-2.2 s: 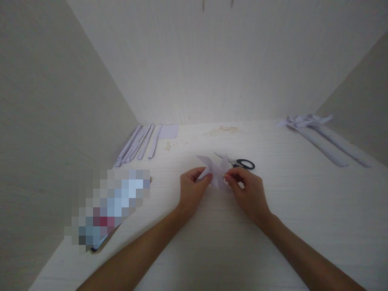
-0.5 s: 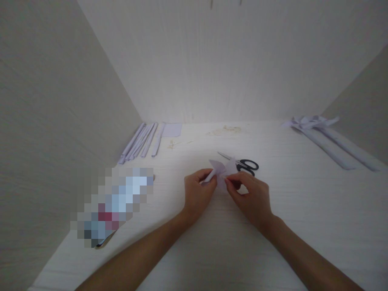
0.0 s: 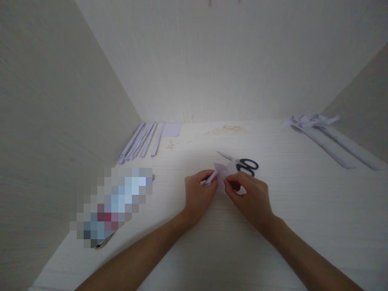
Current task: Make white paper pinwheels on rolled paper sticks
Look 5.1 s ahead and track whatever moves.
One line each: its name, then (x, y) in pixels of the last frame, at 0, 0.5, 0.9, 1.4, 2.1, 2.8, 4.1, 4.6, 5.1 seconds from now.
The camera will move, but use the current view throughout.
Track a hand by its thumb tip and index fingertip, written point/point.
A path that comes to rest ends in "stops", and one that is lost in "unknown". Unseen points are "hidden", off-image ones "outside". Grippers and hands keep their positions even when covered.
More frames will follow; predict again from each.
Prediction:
right hand: (228, 182)/(227, 185) (227, 178)/(228, 183) (225, 180)/(226, 184) (225, 178)/(227, 183) (227, 178)/(227, 182) (228, 180)/(227, 186) (224, 178)/(226, 181) (228, 178)/(224, 177) (224, 179)/(226, 183)

